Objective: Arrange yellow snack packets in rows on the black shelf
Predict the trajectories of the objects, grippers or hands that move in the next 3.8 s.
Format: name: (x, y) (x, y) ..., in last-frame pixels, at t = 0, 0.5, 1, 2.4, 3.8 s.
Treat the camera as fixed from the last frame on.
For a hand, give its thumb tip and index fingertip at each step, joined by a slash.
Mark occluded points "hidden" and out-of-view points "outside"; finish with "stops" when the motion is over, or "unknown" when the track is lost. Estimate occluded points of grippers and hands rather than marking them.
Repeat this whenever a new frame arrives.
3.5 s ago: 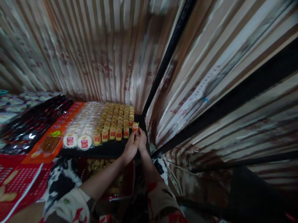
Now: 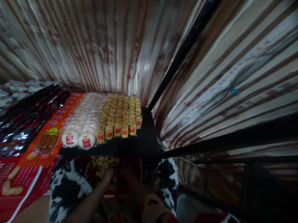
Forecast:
yellow snack packet with red label: hidden (119, 168) (137, 159) (140, 136) (140, 125)
left hand: (117, 170)/(120, 166) (118, 168)/(117, 166) (135, 160)/(132, 150) (141, 145)/(139, 136) (144, 139)/(143, 130)
right hand: (117, 165)/(117, 162) (121, 174)/(120, 170) (139, 166)/(136, 158) (142, 139)/(140, 133) (141, 130)/(141, 128)

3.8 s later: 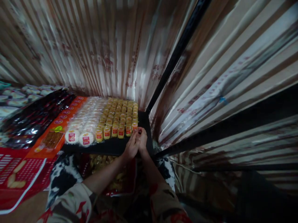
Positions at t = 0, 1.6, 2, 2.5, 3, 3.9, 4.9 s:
yellow snack packet with red label: hidden hidden hidden (115, 168) (122, 159) (117, 141) (113, 133)
left hand: (139, 140)/(138, 132) (120, 176)/(120, 175) (121, 178)/(120, 177) (111, 171)/(116, 166) (119, 169)/(121, 165) (114, 149)/(112, 143) (111, 147)/(114, 137)
right hand: (137, 132)/(137, 130) (122, 176)/(120, 167) (122, 173)/(117, 167) (122, 165)/(121, 159) (125, 161)/(128, 152) (117, 146)/(118, 139) (118, 140)/(116, 136)

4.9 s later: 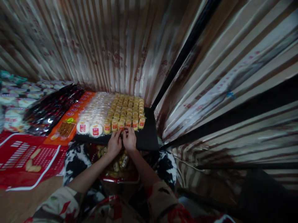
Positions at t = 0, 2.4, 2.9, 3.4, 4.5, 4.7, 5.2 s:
yellow snack packet with red label: hidden hidden hidden (123, 159) (135, 137) (135, 132) (128, 128)
left hand: (119, 138)/(122, 130) (112, 154)/(111, 151) (118, 153)/(116, 155) (113, 171)/(118, 164) (127, 144)/(128, 139) (130, 144)/(132, 138) (126, 142)/(127, 133)
right hand: (126, 132)/(124, 128) (181, 178)/(177, 174) (122, 156)/(120, 154) (119, 160)/(117, 163) (136, 141)/(137, 138) (136, 137)/(137, 134) (129, 133)/(130, 130)

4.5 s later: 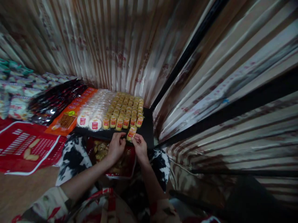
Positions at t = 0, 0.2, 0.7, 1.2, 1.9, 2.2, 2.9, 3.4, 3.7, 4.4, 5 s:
yellow snack packet with red label: (132, 133) (132, 129) (125, 125) stops
yellow snack packet with red label: hidden hidden hidden hidden hidden hidden hidden (116, 150) (119, 147) (135, 132) (133, 126)
left hand: (123, 139)/(125, 135) (126, 139)/(129, 134) (122, 138)/(125, 130) (123, 137)/(125, 128) (112, 159)/(115, 158) (119, 159)/(121, 159) unknown
right hand: (132, 137)/(133, 135) (133, 134)/(134, 131) (127, 130)/(128, 127) (128, 129)/(128, 128) (126, 145)/(123, 145) unknown

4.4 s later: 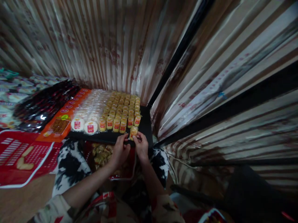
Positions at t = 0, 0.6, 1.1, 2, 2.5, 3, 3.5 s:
yellow snack packet with red label: (134, 133) (130, 126) stops
left hand: (128, 145)/(129, 135) (122, 141)/(125, 132) (123, 140)/(128, 131) stops
right hand: (134, 136)/(135, 133) (131, 128)/(132, 125) (131, 128)/(132, 126) (144, 121)/(144, 119) (144, 119)/(143, 116) (143, 116)/(141, 114) unknown

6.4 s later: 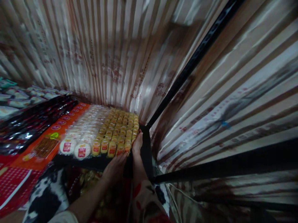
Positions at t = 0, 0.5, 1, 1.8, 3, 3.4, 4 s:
left hand: (121, 167)/(128, 156) (123, 167)/(128, 157) (123, 169)/(127, 160) (123, 166)/(128, 155) (128, 162)/(131, 150) (126, 163)/(130, 151) (122, 169)/(128, 156)
right hand: (142, 133)/(139, 129) (141, 132)/(138, 128) (141, 132)/(138, 128) (140, 132)/(138, 128) (141, 132)/(137, 129) (142, 133)/(138, 129) (143, 143)/(142, 137)

